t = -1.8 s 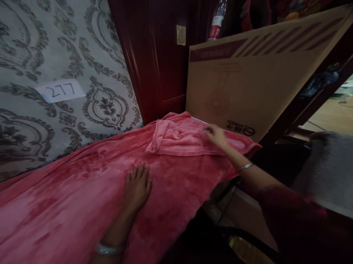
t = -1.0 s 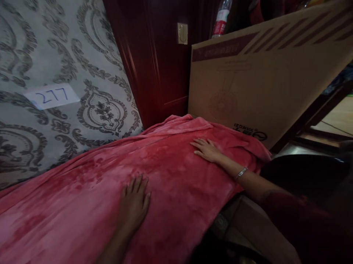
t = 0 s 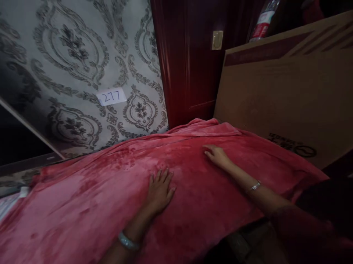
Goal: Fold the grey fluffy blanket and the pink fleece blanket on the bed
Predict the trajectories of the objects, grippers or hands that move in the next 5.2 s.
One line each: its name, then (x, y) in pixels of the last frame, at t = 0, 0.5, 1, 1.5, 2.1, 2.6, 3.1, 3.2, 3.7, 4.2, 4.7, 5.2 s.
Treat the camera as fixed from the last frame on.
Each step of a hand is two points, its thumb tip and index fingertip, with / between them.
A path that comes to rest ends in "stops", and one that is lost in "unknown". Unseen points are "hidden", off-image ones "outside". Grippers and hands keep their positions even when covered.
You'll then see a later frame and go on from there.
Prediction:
pink fleece blanket: (165, 187) (172, 181) (171, 182) (169, 184) (168, 184) (169, 178) (168, 175) (167, 174) (166, 177) (167, 174) (161, 186) (158, 191)
left hand: (173, 187)/(173, 173) (178, 164)/(177, 155) (180, 165)/(178, 156) (178, 163)/(171, 154) (149, 161)/(144, 154) (145, 160)/(143, 152) (144, 161)/(142, 153) (144, 161)/(142, 153) (144, 160)/(141, 153) (147, 157)/(143, 151) (155, 164)/(153, 155) (159, 185)/(158, 176)
right hand: (207, 151)/(202, 146) (186, 134)/(185, 131) (183, 127)/(180, 122) (178, 145)/(177, 140) (174, 148)/(173, 141) (199, 135)/(200, 132) unknown

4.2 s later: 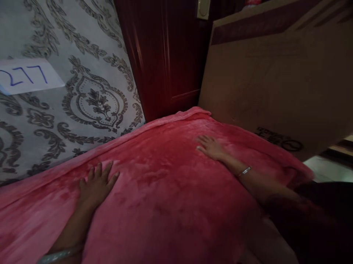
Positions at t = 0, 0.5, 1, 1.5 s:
pink fleece blanket: (146, 191) (138, 214) (133, 228) (133, 239)
left hand: (116, 172)/(111, 163) (126, 185)/(124, 170) (132, 222)/(133, 202) outside/(141, 256)
right hand: (198, 146)/(195, 138) (209, 170)/(205, 158) (237, 178)/(230, 167) (230, 180)/(222, 174)

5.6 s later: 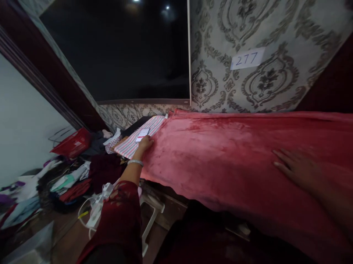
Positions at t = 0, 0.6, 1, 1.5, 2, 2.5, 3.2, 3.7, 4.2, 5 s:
pink fleece blanket: (270, 158) (269, 166) (259, 165) (259, 161) (252, 152) (244, 149) (249, 154) (256, 154) (247, 152) (252, 150)
left hand: (153, 141)/(151, 139) (163, 129)/(161, 126) (160, 125)/(159, 123) (158, 118)/(154, 118) (156, 121)/(156, 120) (157, 124)/(159, 124) (156, 122)/(157, 121) (207, 143)/(207, 137) (212, 136)/(211, 138) (212, 128)/(212, 129)
right hand: (275, 162)/(272, 151) (268, 156)/(266, 149) (224, 144)/(223, 138) (219, 147)/(223, 137) (227, 141)/(225, 143) (225, 144)/(224, 148) (225, 144)/(223, 147) (224, 142)/(222, 144) (222, 139)/(223, 139) (320, 164)/(323, 146)

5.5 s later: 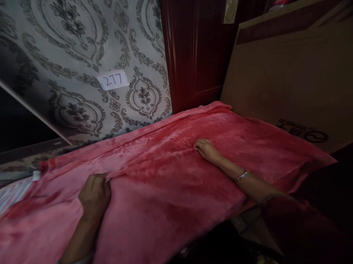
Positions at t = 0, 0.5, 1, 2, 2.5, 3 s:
left hand: (107, 177)/(109, 176) (116, 177)/(116, 180) (114, 179)/(114, 181) (114, 181)/(116, 183) (116, 181)/(116, 184) (115, 185)/(120, 185)
right hand: (195, 147)/(195, 150) (198, 143)/(198, 146) (196, 149)/(197, 150) (223, 142)/(218, 138) (225, 137)/(222, 136) (224, 139)/(220, 139)

